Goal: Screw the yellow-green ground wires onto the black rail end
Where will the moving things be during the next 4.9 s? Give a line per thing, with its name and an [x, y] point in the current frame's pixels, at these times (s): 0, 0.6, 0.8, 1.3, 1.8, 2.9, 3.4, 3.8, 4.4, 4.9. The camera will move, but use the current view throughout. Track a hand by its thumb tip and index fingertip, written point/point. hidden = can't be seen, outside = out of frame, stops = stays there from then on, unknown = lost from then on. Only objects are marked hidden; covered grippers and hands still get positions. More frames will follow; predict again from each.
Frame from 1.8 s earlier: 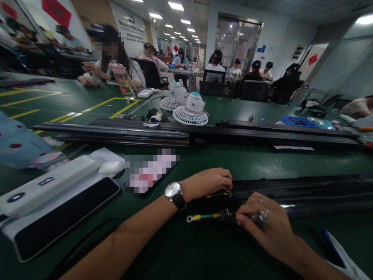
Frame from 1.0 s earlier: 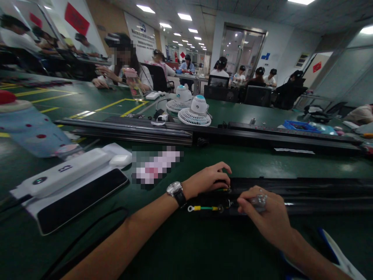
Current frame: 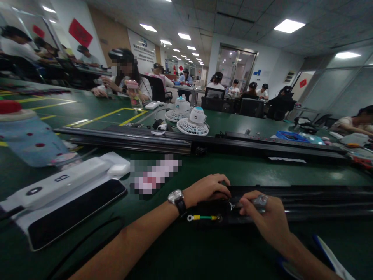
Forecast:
small silver wrench: [248, 203] [246, 205] [247, 207] [253, 210] [256, 197] [243, 193] [243, 195] [252, 189] [240, 211] [236, 218]
right hand: [242, 201]/[241, 205] [240, 203]/[239, 210] [241, 206]/[240, 211] [245, 208]/[244, 209] [251, 194]/[250, 199] [239, 190]/[236, 194] [241, 192]/[239, 198] [250, 185]/[247, 191] [233, 209]/[232, 214] [230, 220]/[230, 222]

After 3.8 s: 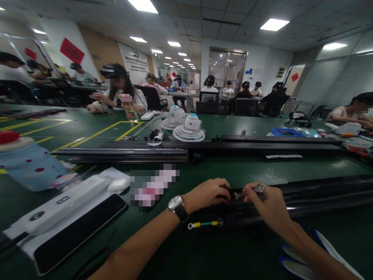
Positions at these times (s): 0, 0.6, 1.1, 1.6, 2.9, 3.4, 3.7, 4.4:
small silver wrench: [248, 192] [238, 215] [235, 223] [237, 222] [242, 218] [242, 224] [245, 220] [246, 216]
left hand: [228, 204]/[231, 203] [228, 204]/[233, 204] [228, 205]/[232, 205] [230, 205]/[240, 199] [231, 206]/[239, 193] stops
right hand: [246, 189]/[244, 194] [231, 215]/[232, 219] [229, 226]/[230, 227] [233, 222]/[232, 228] [237, 215]/[237, 221] [238, 222]/[236, 227] [240, 218]/[239, 221] [241, 216]/[240, 220]

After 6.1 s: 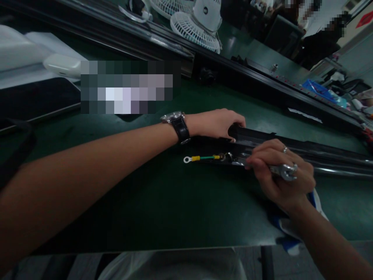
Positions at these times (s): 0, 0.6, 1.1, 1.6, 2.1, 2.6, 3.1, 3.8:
small silver wrench: [261, 165] [260, 158] [255, 166] [258, 162] [256, 165] [253, 165] [266, 149] [275, 151]
left hand: [234, 141]/[245, 132] [234, 142]/[244, 132] [236, 142]/[245, 131] [235, 141]/[243, 132] [234, 141]/[244, 131] [234, 141]/[244, 132] [234, 140]/[243, 132] [327, 96]/[315, 109]
right hand: [251, 160]/[250, 165] [252, 157]/[250, 162] [247, 165]/[245, 167] [248, 161]/[245, 163] [246, 164]/[244, 167] [243, 170]/[241, 170] [260, 151]/[257, 155] [266, 155]/[254, 167]

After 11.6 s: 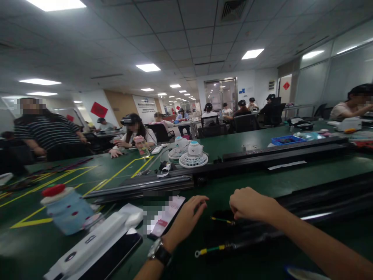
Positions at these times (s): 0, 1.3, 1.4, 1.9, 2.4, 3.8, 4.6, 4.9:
small silver wrench: hidden hidden hidden [237, 192] [233, 216] [241, 236] [243, 235] [244, 232]
left hand: [205, 205]/[210, 201] [229, 248]/[229, 241] [230, 247]/[229, 240] [232, 247]/[230, 244] [231, 250]/[233, 244] [237, 226]/[237, 222] [239, 227]/[239, 221] [240, 225]/[242, 212]
right hand: [237, 217]/[236, 215] [238, 247]/[240, 253] [240, 249]/[240, 252] [235, 192]/[237, 195] [232, 222]/[235, 225] [238, 237]/[239, 241] [242, 235]/[239, 240] [244, 234]/[239, 239]

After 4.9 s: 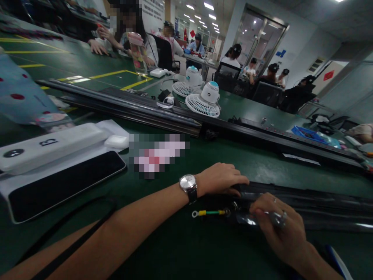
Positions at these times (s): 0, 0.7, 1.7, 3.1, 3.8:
small silver wrench: [259, 213] [262, 218] [266, 217] [264, 218] [266, 214]
left hand: [240, 195]/[247, 185] [240, 195]/[248, 185] [240, 195]/[238, 189] stops

